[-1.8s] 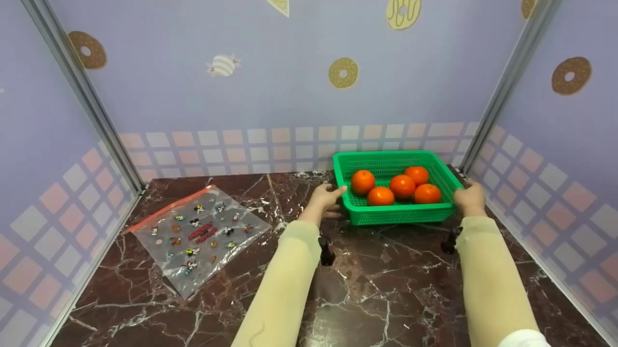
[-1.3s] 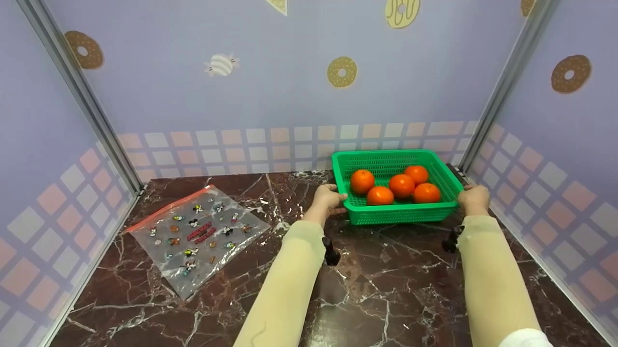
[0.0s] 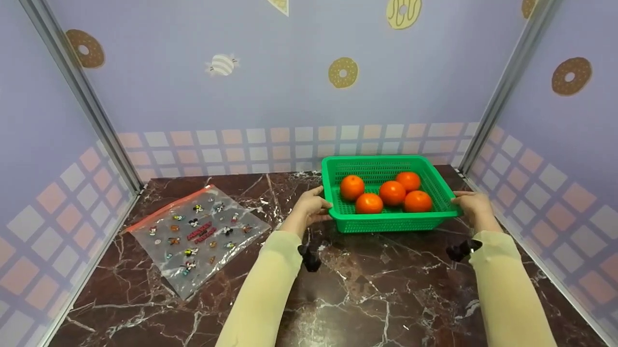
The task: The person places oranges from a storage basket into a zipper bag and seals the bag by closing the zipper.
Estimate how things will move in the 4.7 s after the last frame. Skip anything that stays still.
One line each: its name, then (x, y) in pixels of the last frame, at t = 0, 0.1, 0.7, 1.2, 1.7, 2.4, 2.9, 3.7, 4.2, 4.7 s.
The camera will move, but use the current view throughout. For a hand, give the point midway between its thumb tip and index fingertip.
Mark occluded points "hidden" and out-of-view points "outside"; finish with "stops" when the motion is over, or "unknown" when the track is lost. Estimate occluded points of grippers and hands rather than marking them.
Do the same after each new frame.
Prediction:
green plastic basket: (385, 194) (386, 195) (379, 198) (372, 204) (362, 210) (347, 218) (339, 224) (336, 229) stops
orange: (417, 202) (419, 202) (414, 208) (408, 214) (399, 220) (384, 228) (376, 235) (375, 240) stops
left hand: (323, 192) (322, 192) (313, 198) (303, 205) (289, 210) (270, 218) (260, 222) (257, 227) (232, 213) (212, 220)
right hand: (448, 193) (450, 193) (444, 196) (439, 201) (428, 208) (413, 214) (405, 218) (402, 222) (402, 213) (401, 214)

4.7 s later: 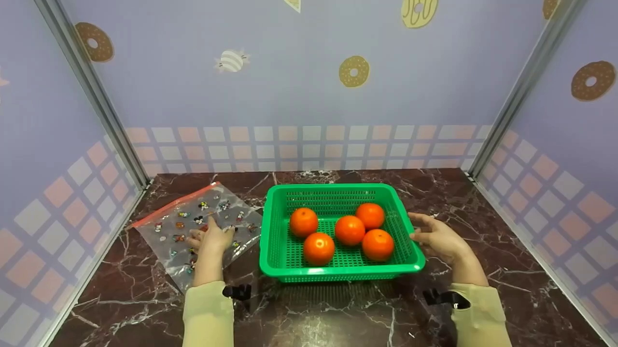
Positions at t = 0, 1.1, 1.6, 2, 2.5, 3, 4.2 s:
clear zipper bag with red seal: (202, 233) (202, 243) (206, 248) (205, 248) (197, 251) (194, 255) (187, 266)
left hand: (218, 219) (211, 232) (209, 235) (209, 241) (202, 248) (203, 231) (208, 243)

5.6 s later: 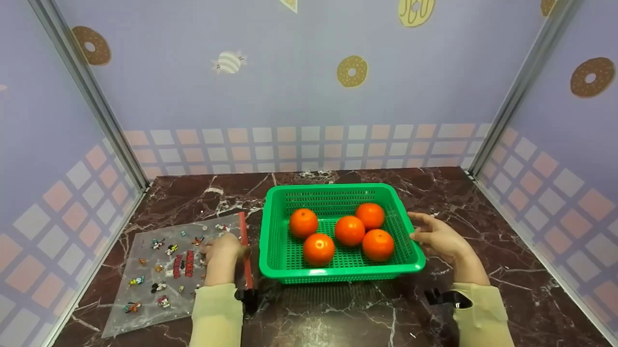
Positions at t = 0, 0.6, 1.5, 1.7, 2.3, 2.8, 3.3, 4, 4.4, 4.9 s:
clear zipper bag with red seal: (180, 269) (178, 266) (204, 248) (213, 245) (221, 243) (222, 244) (222, 245) (223, 243) (227, 242) (230, 230)
left hand: (236, 241) (222, 237) (230, 210) (236, 207) (245, 205) (246, 206) (247, 206) (249, 205) (252, 207) (239, 196)
right hand: (404, 220) (404, 221) (404, 221) (404, 221) (404, 219) (398, 204) (311, 201) (260, 212) (259, 221) (261, 204)

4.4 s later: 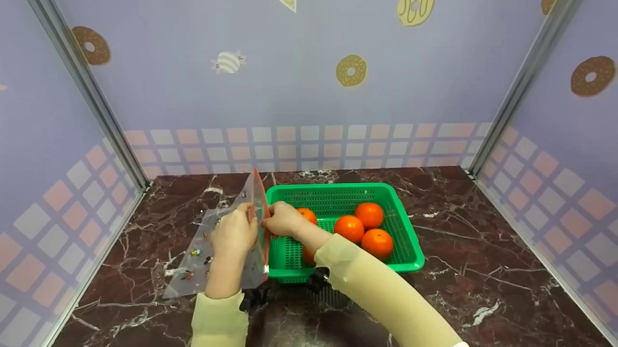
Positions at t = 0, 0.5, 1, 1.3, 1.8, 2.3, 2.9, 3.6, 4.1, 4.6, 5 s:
clear zipper bag with red seal: (226, 242) (229, 230) (228, 213) (234, 217) (242, 225) (244, 227) stops
left hand: (251, 207) (238, 195) (198, 175) (213, 177) (229, 185) (235, 189) stops
right hand: (258, 221) (260, 204) (285, 194) (287, 194) (284, 199) (287, 196) (315, 203) (341, 214) (349, 217) (355, 225) (359, 228)

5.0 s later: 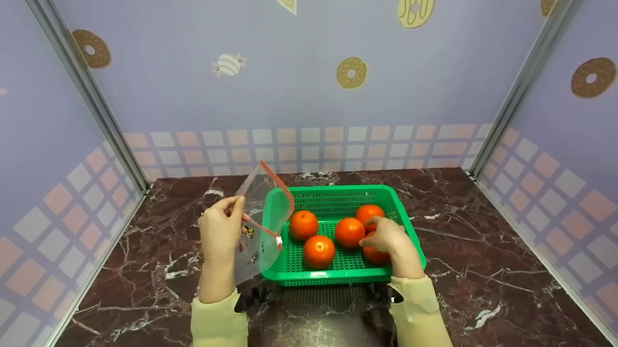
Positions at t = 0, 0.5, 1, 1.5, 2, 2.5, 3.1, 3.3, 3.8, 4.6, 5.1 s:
orange: (377, 249) (376, 248) (375, 250) (374, 251) (374, 250) (372, 247) (372, 243) (371, 241) (367, 234) (360, 223) (355, 215)
right hand: (360, 230) (360, 239) (363, 249) (364, 251) (363, 245) (361, 238) (359, 232) (359, 230) (357, 222) (351, 209) (350, 202)

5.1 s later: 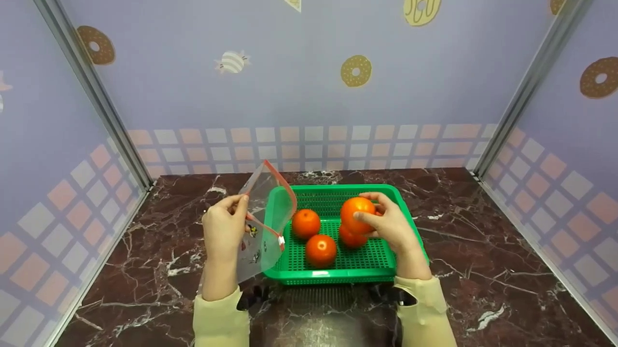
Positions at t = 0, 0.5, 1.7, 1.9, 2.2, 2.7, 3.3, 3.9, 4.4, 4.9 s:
orange: (358, 215) (353, 212) (337, 202) (333, 201) (327, 199) (318, 196) (302, 195) (287, 197) (280, 203) (270, 217)
right hand: (352, 201) (347, 197) (332, 189) (328, 187) (322, 184) (312, 182) (296, 182) (279, 185) (270, 190) (273, 191)

